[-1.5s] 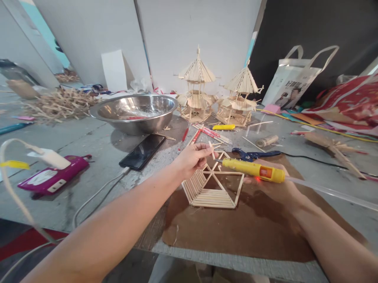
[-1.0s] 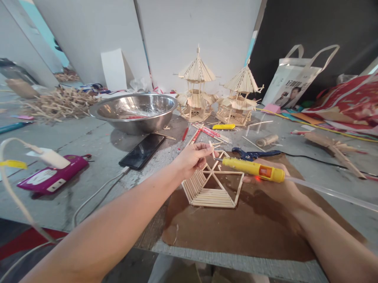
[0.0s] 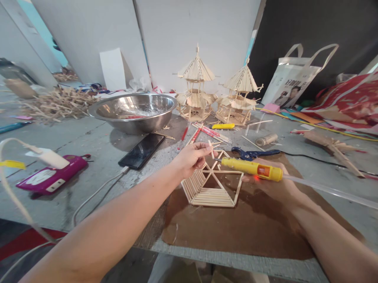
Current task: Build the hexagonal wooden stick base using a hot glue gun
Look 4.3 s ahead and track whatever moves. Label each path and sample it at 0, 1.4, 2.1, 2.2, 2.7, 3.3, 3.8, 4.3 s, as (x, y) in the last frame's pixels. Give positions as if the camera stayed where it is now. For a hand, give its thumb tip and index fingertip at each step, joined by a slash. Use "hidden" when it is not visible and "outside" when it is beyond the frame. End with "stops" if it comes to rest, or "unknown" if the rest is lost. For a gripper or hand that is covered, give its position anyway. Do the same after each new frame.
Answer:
yellow hot glue gun: (256, 169) (243, 173) stops
short wooden stick: (211, 149) (213, 152) (216, 156) (216, 157) (216, 156) (216, 157) (216, 157) (214, 163)
left hand: (214, 149)/(211, 152) (216, 154)/(214, 154) (218, 157)/(219, 157) (219, 157)/(218, 157) (219, 158)/(218, 157) (218, 158)/(218, 158) (218, 159)/(217, 158) (220, 162)/(218, 162)
right hand: (244, 178)/(253, 178) (242, 183)/(242, 185) (237, 182)/(247, 191) (237, 182)/(247, 190) (237, 183)/(246, 190) (236, 182)/(246, 189) (237, 181)/(245, 188) (240, 183)/(246, 187)

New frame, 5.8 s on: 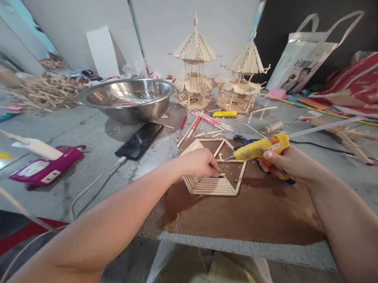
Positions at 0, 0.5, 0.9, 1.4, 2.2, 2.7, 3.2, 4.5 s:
yellow hot glue gun: (263, 149) (264, 149) (263, 148) (262, 149) (262, 149) (263, 148) (263, 148) (268, 142)
right hand: (261, 154)/(267, 166) (260, 154)/(266, 165) (260, 154)/(266, 167) (259, 154)/(266, 167) (259, 155)/(264, 166) (259, 154)/(265, 167) (260, 154)/(265, 166) (264, 146)/(264, 160)

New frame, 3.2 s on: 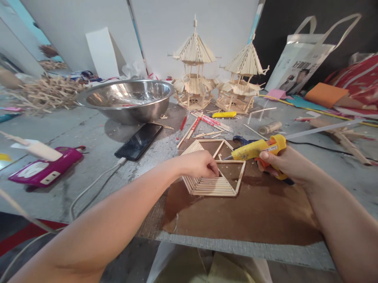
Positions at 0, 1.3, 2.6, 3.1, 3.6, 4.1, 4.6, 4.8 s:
yellow hot glue gun: (261, 149) (267, 143) (296, 133) (286, 133) (285, 129) (292, 132) stops
left hand: (214, 178)/(218, 179) (213, 174)/(220, 176) (202, 144)/(201, 148) (192, 134)/(192, 137) (183, 133)/(183, 135) (197, 131)/(197, 133) (217, 134)/(213, 135) (217, 136)/(213, 135)
right hand: (259, 155)/(264, 167) (263, 147)/(263, 161) (283, 139)/(287, 143) (278, 140)/(287, 141) (283, 137)/(280, 136) (270, 141)/(266, 140) (267, 142)/(262, 141) (266, 142)/(262, 141)

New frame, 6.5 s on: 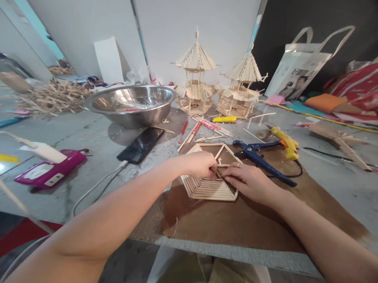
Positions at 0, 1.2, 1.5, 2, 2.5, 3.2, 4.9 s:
small wooden stick: (217, 172) (214, 171) (219, 173) (213, 137) (212, 138) hidden hidden
left hand: (215, 180)/(214, 179) (215, 175)/(213, 175) (221, 175)/(220, 175) (211, 146)/(209, 147) (206, 139)/(206, 139) (199, 128)/(200, 123) (206, 127)/(204, 129)
right hand: (228, 178)/(221, 178) (228, 176)/(220, 173) (227, 175)/(222, 177) (239, 160)/(236, 152) (244, 157)/(240, 154) (243, 158)/(238, 158) (243, 132)/(241, 130)

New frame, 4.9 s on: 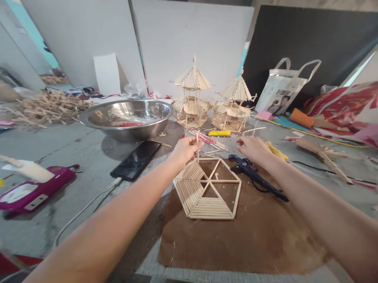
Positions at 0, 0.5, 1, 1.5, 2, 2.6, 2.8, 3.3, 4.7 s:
thin wooden stick: (198, 147) (203, 154) hidden hidden hidden hidden hidden hidden hidden
yellow utility knife: (220, 133) (220, 133) (224, 142) (230, 145) stops
left hand: (205, 143)/(203, 145) (203, 147)/(201, 136) (196, 148)/(199, 145) (195, 148)/(199, 147) (194, 148)/(197, 147) (191, 147)/(193, 145) (192, 147)/(194, 145) (192, 149)/(195, 147) (223, 188)/(223, 188)
right hand: (239, 147)/(237, 144) (228, 142)/(229, 139) (219, 134)/(219, 132) (210, 135)/(210, 133) (211, 133)/(211, 130) (210, 142)/(201, 142) (207, 142)/(202, 142) (207, 150)/(203, 149) (227, 187)/(222, 178)

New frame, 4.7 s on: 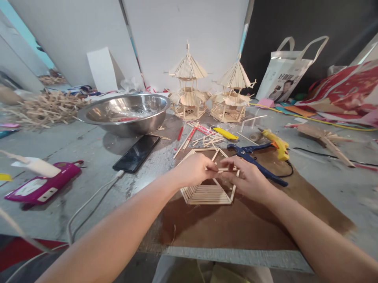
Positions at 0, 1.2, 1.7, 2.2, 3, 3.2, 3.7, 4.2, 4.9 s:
short wooden stick: (222, 170) (213, 177) (215, 179) (214, 180) (210, 182) (210, 182) (211, 182) (212, 183) (210, 181)
left hand: (219, 176)/(219, 176) (217, 179)/(213, 182) (217, 182)/(213, 184) (216, 183)/(213, 185) (211, 184)/(210, 186) stops
right hand: (223, 175)/(218, 167) (238, 167)/(239, 173) (225, 178)/(222, 177) (220, 182)/(219, 186) (224, 180)/(220, 183) (225, 178)/(221, 181) (225, 178)/(222, 181) (225, 185)/(217, 186) (238, 169)/(229, 167)

